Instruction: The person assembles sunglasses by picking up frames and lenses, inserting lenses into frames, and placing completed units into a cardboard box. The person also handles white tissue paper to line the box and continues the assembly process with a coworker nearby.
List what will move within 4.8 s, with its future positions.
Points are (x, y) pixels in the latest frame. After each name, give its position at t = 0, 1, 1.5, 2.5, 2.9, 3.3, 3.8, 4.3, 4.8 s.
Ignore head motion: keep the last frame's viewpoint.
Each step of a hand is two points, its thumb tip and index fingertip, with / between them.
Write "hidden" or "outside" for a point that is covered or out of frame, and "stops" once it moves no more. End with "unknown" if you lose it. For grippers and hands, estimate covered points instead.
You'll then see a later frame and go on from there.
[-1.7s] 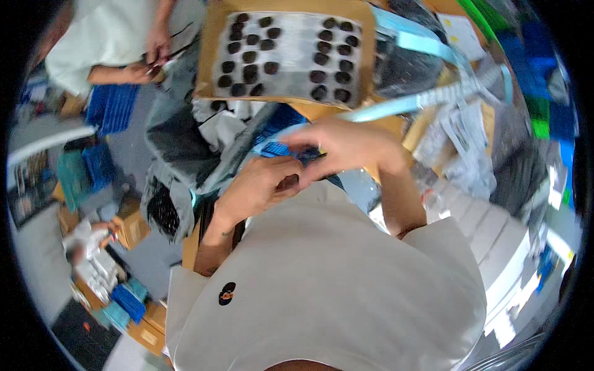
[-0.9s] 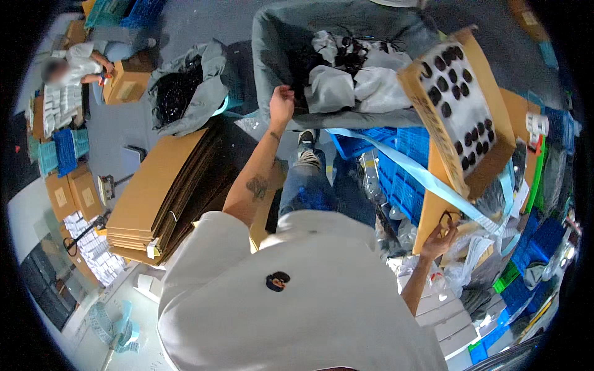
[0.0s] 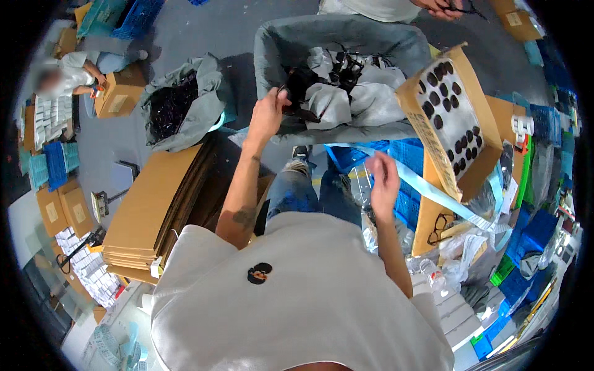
dark sunglasses frame: (295, 97) (427, 172) (393, 151) (448, 176) (429, 160) (408, 146) (382, 151) (377, 157) (370, 158)
dark tinted lens: hidden hidden (446, 145) (459, 161) stops
dark tinted lens: hidden hidden hidden hidden hidden (442, 162) (462, 146) (436, 107) (443, 129)
left hand: (284, 92)/(283, 99) (428, 180)/(430, 178) (393, 147)/(399, 158) (452, 169)/(445, 155) (434, 176)/(436, 163) (411, 151)/(413, 142) (386, 153)/(386, 146) (383, 161)/(382, 153) (377, 163)/(375, 156)
right hand: (376, 163)/(375, 155) (414, 185)/(421, 169) (445, 147)/(448, 146) (441, 188)/(436, 177) (421, 175)/(426, 160) (435, 188)/(446, 164) (460, 147)/(462, 142) (435, 109)/(441, 107) (443, 127)/(445, 120)

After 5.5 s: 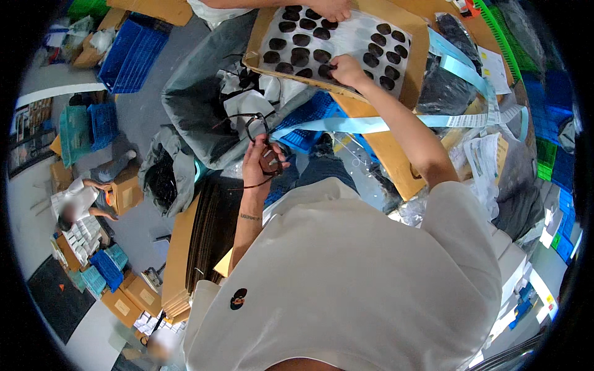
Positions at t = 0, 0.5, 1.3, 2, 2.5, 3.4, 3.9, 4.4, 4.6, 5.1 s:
dark sunglasses frame: (264, 143) (321, 91) (424, 151) (418, 156) stops
tortoiseshell sunglasses frame: hidden hidden hidden (218, 112) (231, 160) (327, 118) (296, 112) (278, 145) (278, 145) (323, 131)
brown tinted lens: hidden hidden hidden hidden hidden hidden (368, 126) (355, 57) (350, 58) (362, 60)
left hand: (259, 140)/(269, 135) (339, 109)/(335, 109) (251, 130)/(251, 126) (224, 106)/(225, 110) (215, 144)/(224, 153) (338, 138)/(339, 120) (300, 111)/(311, 105) (279, 145)/(280, 139) (281, 144)/(282, 140) (324, 135)/(321, 122)
right hand: (330, 73)/(332, 65) (386, 204)/(398, 173) (416, 152)/(426, 147) (314, 179)/(312, 175) (255, 148)/(255, 132) (330, 141)/(320, 130) (361, 134)/(361, 112) (352, 60)/(356, 54) (354, 58)/(356, 51) (333, 132)/(329, 120)

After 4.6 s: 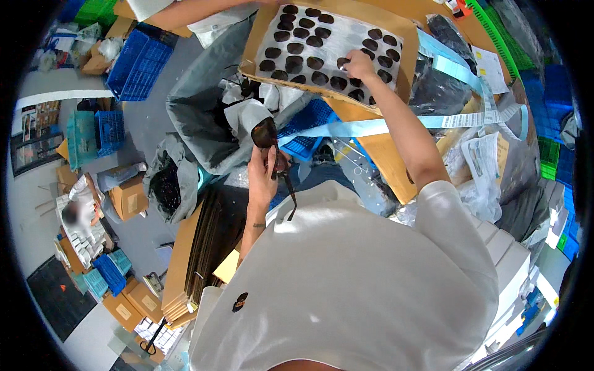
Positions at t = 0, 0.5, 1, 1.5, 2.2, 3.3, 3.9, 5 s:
tortoiseshell sunglasses frame: (271, 147) (311, 131) (338, 117) (317, 105) (246, 145) (265, 144) (253, 138) (414, 155)
left hand: (273, 146)/(275, 143) (311, 135)/(309, 123) (341, 129)/(342, 111) (320, 111)/(319, 98) (244, 138)/(251, 136) (264, 137)/(269, 131) (265, 136)/(256, 132) (380, 180)/(390, 165)
right hand: (347, 64)/(349, 57) (321, 133)/(317, 122) (338, 130)/(333, 123) (324, 116)/(325, 95) (335, 66)/(343, 57) (352, 69)/(352, 66) (371, 49)/(369, 45) (404, 161)/(418, 156)

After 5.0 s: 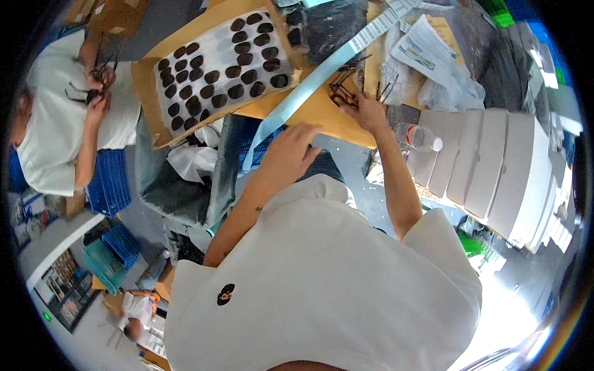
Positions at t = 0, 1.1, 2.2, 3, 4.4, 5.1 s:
dark glasses frame: (343, 95) (194, 250) hidden hidden hidden hidden
dark sunglasses frame: (345, 92) (193, 250) hidden hidden hidden hidden
tortoiseshell sunglasses frame: (354, 96) (194, 254) hidden hidden hidden hidden
white tissue sheet: (450, 93) (450, 93) (450, 93) (450, 93) (476, 28) (409, 44)
left hand: (318, 153)/(318, 132) (229, 255)/(227, 253) (158, 361)/(148, 357) (266, 205)/(269, 200) (428, 75)/(391, 18) (317, 8)/(315, 20)
right hand: (348, 109)/(359, 95) (201, 258)/(198, 254) (232, 258)/(231, 258) (375, 70)/(378, 65) (500, 51)/(507, 60) (493, 44)/(497, 48)

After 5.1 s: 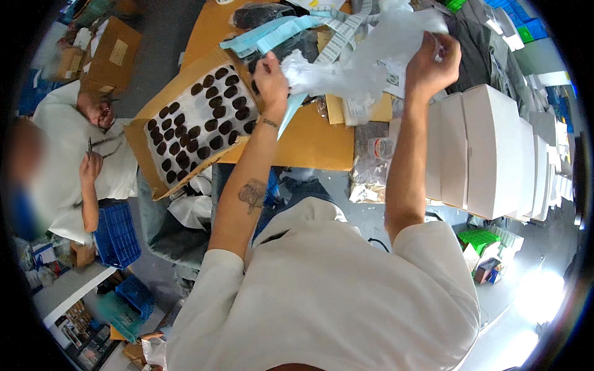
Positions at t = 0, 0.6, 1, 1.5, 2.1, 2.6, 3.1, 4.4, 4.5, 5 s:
white tissue sheet: (362, 63) (297, 75) (364, 64) (353, 71) (343, 81) (268, 79) (206, 96) (201, 123) (202, 121) (204, 120)
left hand: (271, 53)/(273, 64) (253, 68)/(254, 70) (271, 68)/(257, 55) (304, 71)/(304, 68) (299, 60)/(297, 56) (197, 75)/(194, 78) (169, 150)/(159, 143) (198, 157)/(171, 132) (197, 161)/(171, 134) (193, 169)/(172, 146)
right hand: (432, 35)/(436, 37) (338, 96)/(341, 88) (413, 74)/(400, 74) (398, 78)/(387, 80) (370, 64)/(375, 57) (349, 52)/(344, 50) (280, 52)/(287, 62) (235, 138)/(219, 99) (237, 136)/(222, 97) (233, 118)/(222, 81)

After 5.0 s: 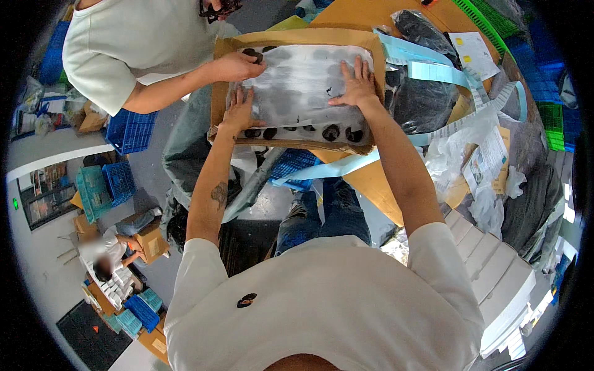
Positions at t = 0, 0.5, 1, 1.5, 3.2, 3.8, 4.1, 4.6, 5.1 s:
white tissue sheet: (304, 88) (298, 86) (296, 77) (324, 78) (307, 85) stops
large white tissue sheet: (452, 153) (452, 153) (452, 153) (452, 153) (434, 154) (362, 169) (395, 161) (459, 148) (466, 155)
small white tissue sheet: (407, 152) (407, 152) (407, 152) (407, 152) hidden hidden hidden (407, 178) (387, 149)
left hand: (259, 125)/(251, 88) (274, 121)/(259, 97) (279, 109)/(271, 92) (283, 110)/(280, 99) (368, 119)/(373, 117) (322, 187)/(331, 186) (356, 211)/(355, 207) (387, 172)/(396, 160) (322, 128)/(338, 136)
right hand: (331, 105)/(343, 62) (330, 111)/(335, 78) (326, 106)/(326, 83) (414, 125)/(423, 118) (497, 181)/(495, 178) (431, 177)/(424, 170) (471, 161)/(473, 162) (462, 172)/(481, 167) (446, 183)/(446, 170)

